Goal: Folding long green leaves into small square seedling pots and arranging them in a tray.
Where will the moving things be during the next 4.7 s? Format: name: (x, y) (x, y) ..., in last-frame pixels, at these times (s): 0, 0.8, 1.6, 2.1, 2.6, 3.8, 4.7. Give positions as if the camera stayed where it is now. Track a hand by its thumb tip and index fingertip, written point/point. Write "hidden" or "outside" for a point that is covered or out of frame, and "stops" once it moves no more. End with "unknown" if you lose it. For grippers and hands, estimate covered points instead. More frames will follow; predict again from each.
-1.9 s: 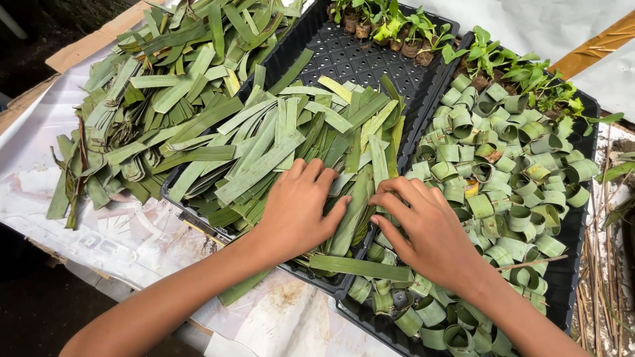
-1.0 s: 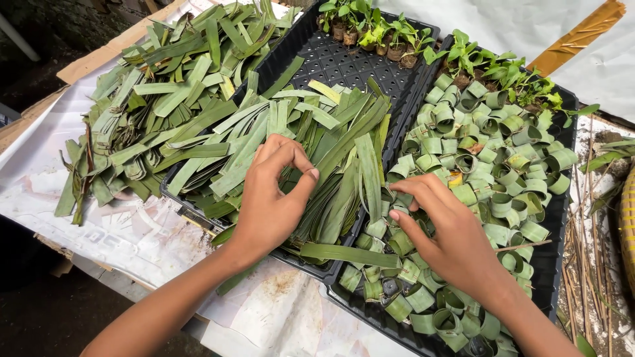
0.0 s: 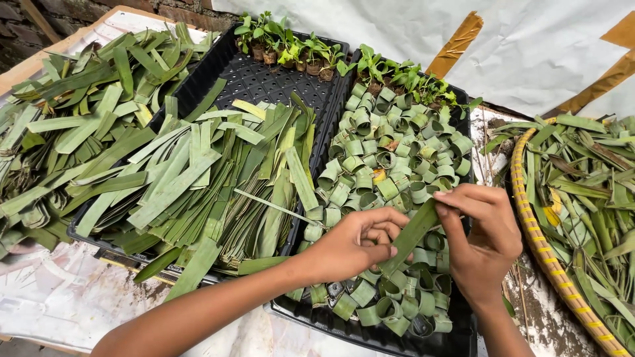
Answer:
green leaf strip with pale underside: (413, 231) (379, 229) (378, 210) (388, 221) (393, 221) (375, 208) (380, 207)
thin brown stick: (436, 226) (436, 226) (436, 226) (436, 226) (436, 226) (388, 239) (393, 224)
left hand: (395, 251)/(418, 237) (387, 222)/(390, 220) (373, 202)/(383, 194) (375, 216)/(383, 216) (377, 217)/(382, 210) (373, 208)/(373, 209) (377, 217)/(377, 213)
right hand: (440, 205)/(442, 195) (411, 223)/(396, 203) (374, 237)/(374, 205) (381, 238)/(399, 231) (396, 229)/(396, 231) (386, 244)/(390, 230) (398, 234)/(391, 219)

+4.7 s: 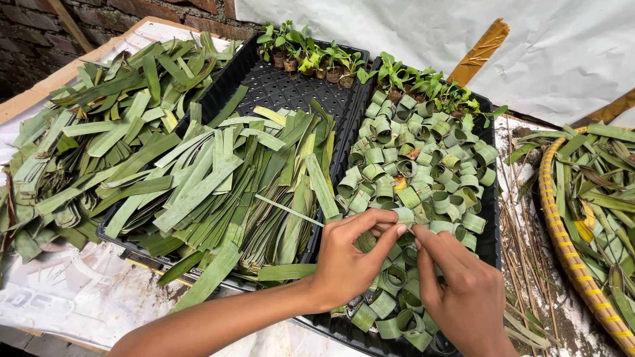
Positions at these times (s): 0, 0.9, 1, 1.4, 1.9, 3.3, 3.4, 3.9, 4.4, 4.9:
green leaf strip with pale underside: (403, 217) (402, 235) (409, 229) (407, 231) (404, 232) (422, 227) (420, 227) (414, 226) (407, 213) (405, 223)
thin brown stick: (415, 235) (497, 332) (480, 311) (421, 240) (414, 239) hidden hidden (419, 239) (417, 233) (440, 224)
left hand: (401, 228)/(401, 224) (401, 250)/(403, 248) (405, 244)/(408, 237) (404, 224)/(411, 232) (402, 221)/(406, 235) (419, 238)/(417, 231) (418, 242)/(412, 240) (411, 233)/(415, 236) (406, 223)/(403, 226) (402, 228)/(406, 221)
right hand: (421, 246)/(414, 230) (419, 255)/(412, 250) (422, 248)/(415, 250) (425, 246)/(420, 245) (421, 246)/(416, 247) (429, 247)/(424, 252) (426, 245)/(424, 252) (426, 245)/(420, 258) (423, 240)/(422, 245) (416, 231)/(411, 236)

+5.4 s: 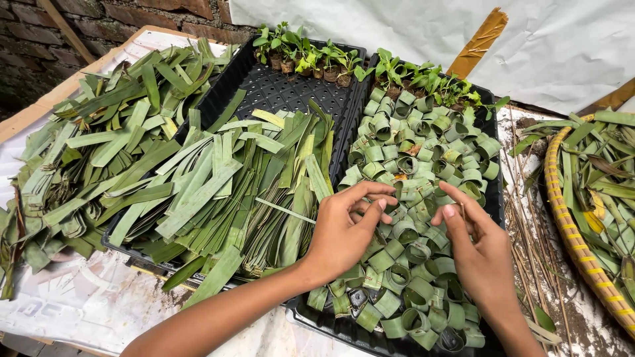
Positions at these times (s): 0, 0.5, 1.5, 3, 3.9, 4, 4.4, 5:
yellow-green leaf strip: hidden hidden hidden (325, 205) (430, 254) (416, 263) (405, 248) (408, 232)
thin brown stick: (462, 211) (448, 217) (419, 227) hidden hidden hidden hidden hidden
left hand: (382, 205)/(394, 193) (386, 216)/(398, 204) (256, 233)/(255, 217) (310, 230)/(313, 231) (423, 270)/(428, 252) (420, 259)/(422, 251) (403, 231)/(412, 234) (401, 231)/(413, 228)
right hand: (446, 211)/(443, 182) (419, 226)/(423, 199) (281, 210)/(273, 203) (329, 219)/(315, 207) (467, 223)/(472, 216) (454, 233)/(446, 228) (425, 239)/(416, 229) (422, 237)/(421, 210)

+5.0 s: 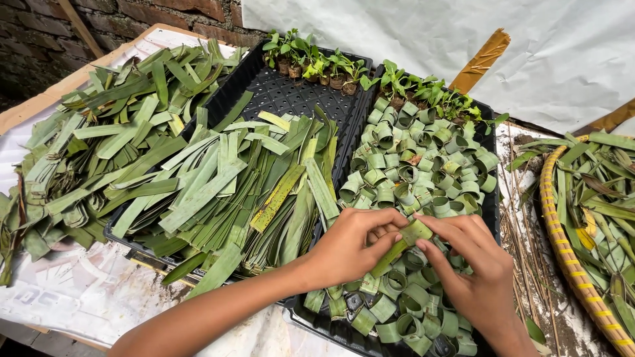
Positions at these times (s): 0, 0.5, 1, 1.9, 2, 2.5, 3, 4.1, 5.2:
yellow-green leaf strip: (407, 239) (401, 237) (398, 232) (427, 235) (423, 236) (403, 223) (395, 217) (406, 238) (409, 235)
thin brown stick: hidden hidden hidden hidden hidden (423, 226) (414, 231) hidden (419, 244)
left hand: (400, 237)/(411, 235) (397, 229)/(408, 220) (389, 225)/(403, 216) (419, 248)/(422, 232) (421, 251)/(425, 235) (402, 229)/(401, 227) (395, 221)/(393, 225) (401, 251)/(402, 253) (403, 231)/(408, 238)
right hand: (420, 244)/(420, 217) (403, 245)/(403, 226) (399, 263)/(416, 250) (431, 245)/(427, 247) (427, 246)/(425, 247) (421, 241)/(437, 230) (425, 245)/(411, 232) (422, 257)/(415, 257) (426, 252)/(422, 250)

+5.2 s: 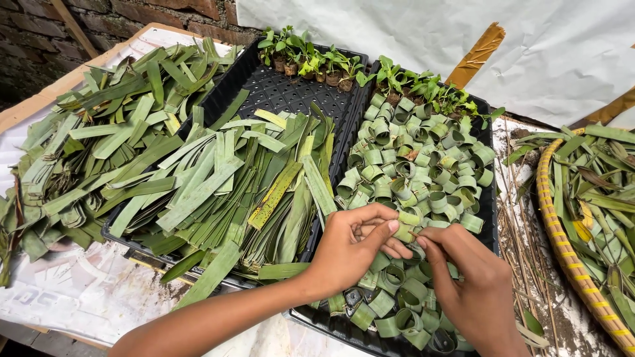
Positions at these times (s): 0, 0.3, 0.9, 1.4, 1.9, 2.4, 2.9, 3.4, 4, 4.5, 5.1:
left hand: (401, 224)/(406, 230) (399, 223)/(404, 231) (395, 223)/(398, 233) (397, 225)/(402, 236) (406, 236)/(407, 233) (413, 242)/(410, 230) (409, 244)/(407, 233) (412, 245)/(409, 247) (410, 237)/(408, 243) (408, 227)/(413, 231) (408, 231)/(410, 220)
right hand: (424, 244)/(419, 242) (422, 241)/(418, 242) (419, 250)/(415, 242) (417, 246)/(414, 248) (415, 241)/(410, 243) (418, 242)/(419, 250) (413, 246)/(416, 258) (414, 247)/(417, 260) (428, 250)/(422, 260) (418, 238)/(411, 238) (421, 240)/(419, 245)

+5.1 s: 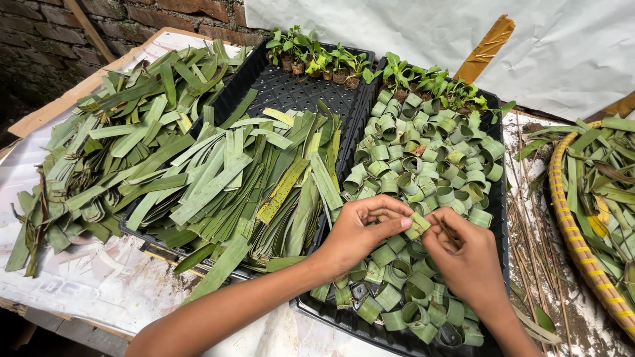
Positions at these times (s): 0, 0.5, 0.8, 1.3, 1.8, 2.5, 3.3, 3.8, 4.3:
yellow-green leaf strip: (417, 225) (397, 208) (385, 203) hidden hidden hidden hidden hidden hidden
dark green leaf strip: hidden hidden hidden hidden (271, 171) (274, 171) (290, 167) (387, 215) (458, 222)
left hand: (412, 225)/(415, 214) (389, 211)/(387, 196) (369, 213)/(397, 190) (289, 191)/(301, 192) (261, 225)/(253, 207) (267, 222)/(258, 220) (259, 211)/(258, 208) (391, 216)/(391, 212) (457, 212)/(463, 211)
right hand: (427, 235)/(424, 240) (424, 223)/(423, 230) (421, 232)/(422, 224) (382, 217)/(379, 207) (292, 197)/(279, 184) (288, 183)/(283, 175) (315, 141)/(313, 140) (422, 187)/(426, 182) (467, 223)/(459, 214)

